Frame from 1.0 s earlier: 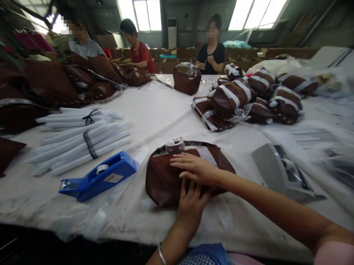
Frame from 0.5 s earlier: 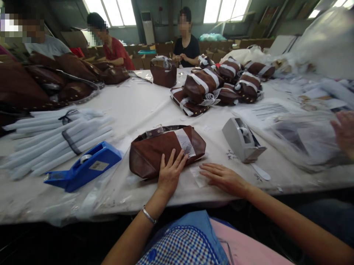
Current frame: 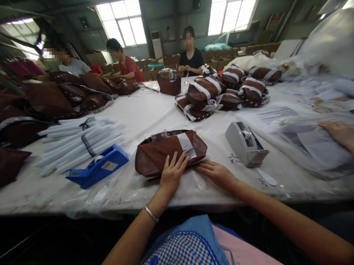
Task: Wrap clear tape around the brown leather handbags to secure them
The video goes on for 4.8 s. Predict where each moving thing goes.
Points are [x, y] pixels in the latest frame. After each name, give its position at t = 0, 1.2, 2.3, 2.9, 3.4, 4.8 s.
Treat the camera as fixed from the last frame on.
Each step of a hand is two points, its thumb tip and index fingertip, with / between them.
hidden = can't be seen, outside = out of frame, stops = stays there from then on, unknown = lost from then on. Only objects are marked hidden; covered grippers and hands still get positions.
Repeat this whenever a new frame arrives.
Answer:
right hand: [205, 172]/[195, 169] [206, 177]/[197, 177] [190, 152]/[191, 151] [193, 146]/[193, 146] [258, 141]/[255, 147] [292, 175]/[273, 171]

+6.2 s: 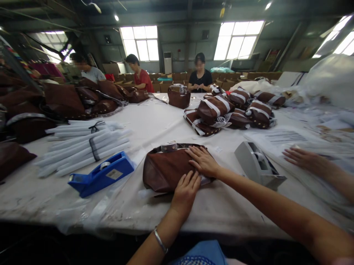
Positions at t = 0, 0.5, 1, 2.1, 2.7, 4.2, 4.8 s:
brown leather handbag: [177, 169] [184, 162] [189, 164] [184, 165] stops
blue tape dispenser: [103, 174] [103, 174] [103, 174] [102, 149] [128, 156] [107, 187] [115, 181]
white translucent wrapping strip: [204, 177] [197, 160] stops
white translucent wrapping strip: hidden hidden hidden [103, 173] [102, 153] [80, 178] [113, 156]
left hand: [195, 186]/[200, 177] [193, 193]/[198, 184] [118, 205]/[113, 192] [98, 183]/[106, 174] [104, 162]/[104, 143] [83, 189]/[85, 191] [120, 165]/[123, 166]
right hand: [189, 160]/[186, 149] [193, 168]/[186, 157] [164, 181]/[155, 171] [114, 153]/[96, 135] [140, 155]/[122, 143] [124, 177]/[92, 174] [133, 150]/[126, 164]

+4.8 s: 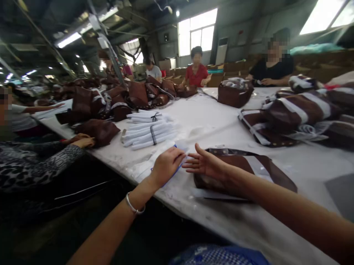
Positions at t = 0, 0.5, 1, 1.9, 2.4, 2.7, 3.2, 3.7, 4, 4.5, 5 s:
brown leather handbag: [243, 171] [232, 173] [229, 172] [226, 173] [224, 173] [221, 167] [212, 158] [207, 149] stops
white translucent wrapping strip: [258, 168] [258, 168] [258, 168] [258, 168] [258, 168] [253, 167] [243, 150] [233, 138] [230, 137] [228, 135] [234, 135]
white translucent wrapping strip: [183, 147] [319, 188] [332, 223] [334, 207] [335, 194] [335, 194] [335, 194] [296, 182] [310, 175] [245, 147] [251, 174]
left hand: [184, 155]/[184, 157] [220, 196]/[228, 181] [210, 194]/[225, 187] unknown
right hand: [194, 145]/[185, 155] [325, 169]/[324, 155] outside unknown

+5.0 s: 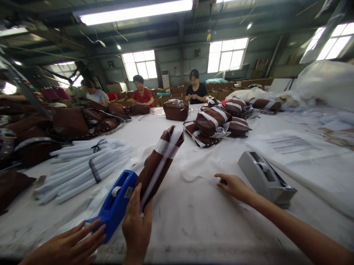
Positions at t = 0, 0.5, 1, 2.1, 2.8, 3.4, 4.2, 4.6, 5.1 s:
brown leather handbag: [159, 166] [160, 159] [151, 158] [192, 183] [184, 185] [186, 184] [189, 182] [195, 179] [196, 178]
white translucent wrapping strip: [166, 149] [166, 145] [156, 143] [212, 177] stops
white translucent wrapping strip: [196, 177] [184, 180] [172, 179] [189, 232] [161, 165] [163, 161] [167, 157] [174, 179] [178, 189]
left hand: [136, 216]/[136, 196] [91, 241]/[92, 228] [123, 204]/[120, 189] [181, 206]/[187, 198] [180, 205]/[185, 196] [180, 204]/[186, 196] [180, 205]/[186, 196] [175, 207]/[183, 198] [176, 207]/[185, 195]
right hand: [218, 184]/[213, 177] [193, 191]/[189, 175] [176, 188]/[173, 178] [174, 166]/[168, 168] [167, 166]/[164, 170] [176, 156]/[173, 144] [168, 147]/[168, 147] [185, 182]/[177, 183] [203, 207]/[195, 205]

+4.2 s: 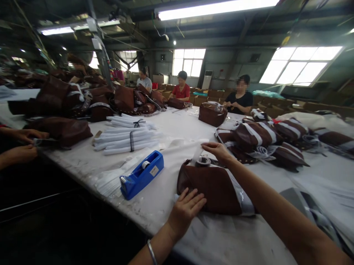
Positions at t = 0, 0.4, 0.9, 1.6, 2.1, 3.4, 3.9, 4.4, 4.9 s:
brown leather handbag: [213, 188] [221, 188] [223, 188] [222, 187] [222, 187] [221, 188] [220, 188] [221, 186] [219, 184]
white translucent wrapping strip: [197, 155] [202, 178] [201, 189] [201, 184] [202, 184] [200, 186] [199, 185] [196, 176] [195, 176]
left hand: [199, 205]/[207, 200] [193, 204]/[203, 200] [193, 204]/[207, 199] [195, 197]/[205, 189] [194, 197]/[206, 188] [191, 202]/[203, 195] [192, 205]/[202, 200] [194, 207]/[203, 200] [190, 208]/[205, 207]
right hand: [203, 146]/[200, 146] [212, 186]/[203, 183] [225, 220]/[216, 213] [223, 231]/[220, 225] [224, 232]/[222, 231] outside/[201, 259] outside [194, 188]/[194, 169] [191, 190]/[189, 171]

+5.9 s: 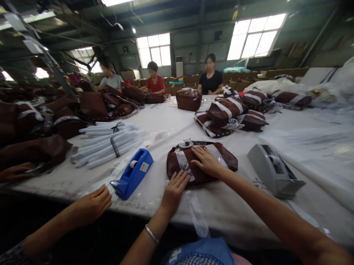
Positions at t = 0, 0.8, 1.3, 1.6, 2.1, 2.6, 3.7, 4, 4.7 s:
left hand: [182, 184]/[190, 176] [182, 185]/[190, 176] [181, 185]/[188, 177] [184, 187]/[190, 180] [181, 187]/[187, 182] [186, 184]/[188, 175] [187, 181]/[189, 169] stops
right hand: [192, 161]/[191, 149] [207, 227]/[196, 223] [209, 230]/[198, 225] [203, 187]/[192, 186] [184, 161]/[182, 162] [182, 160]/[184, 156] [284, 167]/[282, 171] [312, 174]/[311, 174] [336, 207]/[320, 202]

